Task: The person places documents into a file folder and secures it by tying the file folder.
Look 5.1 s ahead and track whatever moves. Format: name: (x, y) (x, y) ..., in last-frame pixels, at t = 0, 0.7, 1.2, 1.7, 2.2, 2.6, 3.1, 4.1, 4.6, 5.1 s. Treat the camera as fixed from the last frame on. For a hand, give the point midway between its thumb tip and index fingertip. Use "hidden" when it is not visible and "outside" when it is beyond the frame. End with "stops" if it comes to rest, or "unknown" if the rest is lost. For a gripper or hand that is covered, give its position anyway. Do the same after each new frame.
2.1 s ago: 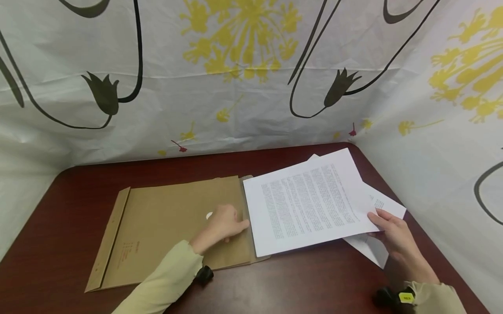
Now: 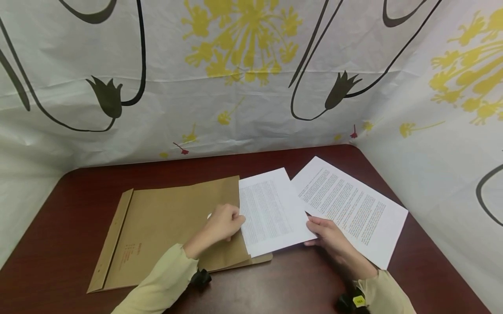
white printed document: (262, 214) (257, 215) (256, 214) (253, 215) (245, 218) (244, 228) (245, 228) hidden hidden hidden
left hand: (240, 221) (240, 221) (240, 221) (240, 220) (242, 221) (242, 221) (244, 221) (259, 217) (279, 200) (287, 197)
right hand: (309, 221) (289, 228) (281, 231) (267, 237) (250, 242) (248, 243) (249, 241) (308, 217) (349, 211) (380, 202)

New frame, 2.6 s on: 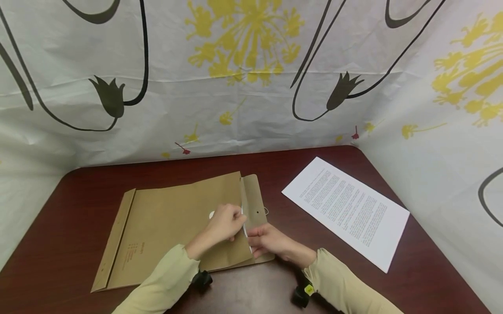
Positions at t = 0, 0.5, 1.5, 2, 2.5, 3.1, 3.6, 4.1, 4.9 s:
left hand: (243, 221) (245, 221) (260, 217) (280, 200) (289, 198) (290, 197) (288, 191) (288, 191) (295, 193)
right hand: (249, 243) (250, 242) (309, 218) (350, 212) (382, 203) (398, 210) (399, 212) stops

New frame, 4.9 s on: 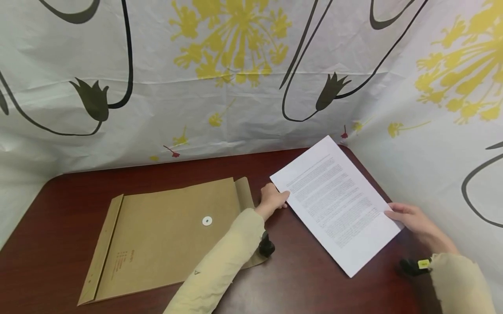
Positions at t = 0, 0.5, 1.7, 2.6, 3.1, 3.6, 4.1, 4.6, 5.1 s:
white printed document: (337, 201) (325, 205) (279, 211) (253, 216) (239, 217) (242, 204) (237, 207) (238, 224) (245, 228)
left hand: (287, 193) (278, 188) (235, 182) (211, 185) (198, 188) (208, 204) (205, 203) (207, 206) (213, 210)
right hand: (385, 212) (376, 218) (335, 229) (308, 238) (293, 237) (290, 234) (284, 244) (286, 233) (295, 222)

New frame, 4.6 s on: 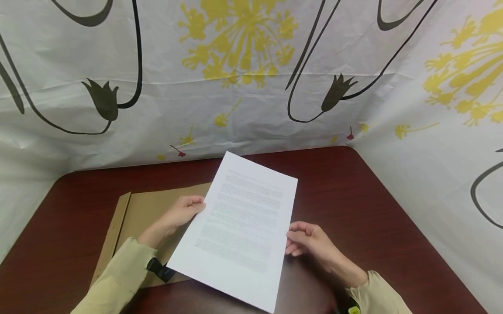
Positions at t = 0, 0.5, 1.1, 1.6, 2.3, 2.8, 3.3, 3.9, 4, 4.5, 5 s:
white printed document: (242, 223) (249, 227) (267, 204) (262, 210) (258, 229) (275, 223) (311, 214) (308, 213) (304, 213) (299, 207) (284, 212)
left hand: (212, 205) (218, 209) (213, 219) (214, 219) (204, 216) (215, 215) (237, 229) (244, 227) (242, 227) (236, 224) (235, 225)
right hand: (290, 233) (299, 223) (314, 213) (309, 218) (323, 222) (337, 221) (371, 218) (367, 212) (362, 211) (355, 203) (341, 208)

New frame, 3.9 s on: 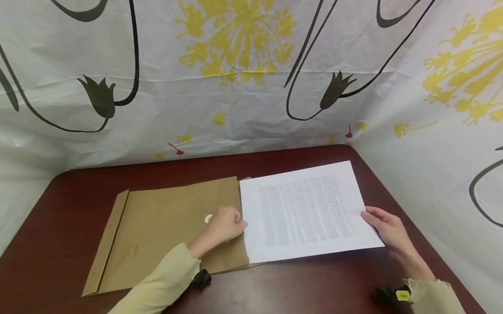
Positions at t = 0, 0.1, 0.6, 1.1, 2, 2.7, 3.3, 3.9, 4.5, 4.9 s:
white printed document: (307, 211) (302, 212) (297, 206) (283, 210) (263, 217) (255, 218) (252, 217) (249, 215) stops
left hand: (242, 226) (240, 226) (234, 223) (233, 223) (233, 223) (234, 223) (233, 223) (232, 223) (228, 216) (233, 219)
right hand: (365, 211) (360, 209) (353, 202) (339, 207) (308, 217) (287, 221) (275, 222) (267, 221) (270, 222) (262, 227)

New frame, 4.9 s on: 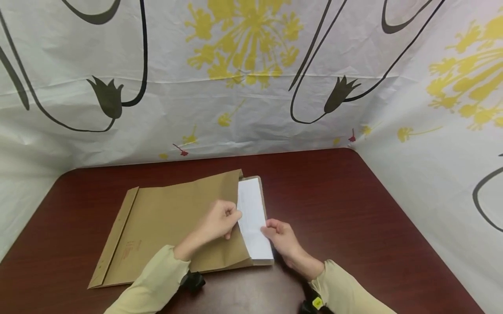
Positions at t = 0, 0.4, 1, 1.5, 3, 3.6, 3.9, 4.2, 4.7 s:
brown paper string-tie file folder: (184, 226) (188, 227) (189, 228) (189, 230) (192, 231) (199, 239) (202, 241) (212, 245) (232, 245)
left hand: (238, 220) (244, 224) (246, 227) (252, 232) (210, 186) (196, 192) (190, 198) (188, 206) (191, 222)
right hand: (265, 229) (254, 234) (246, 237) (259, 264) (241, 273) (268, 244) (275, 232) (278, 215) (277, 193)

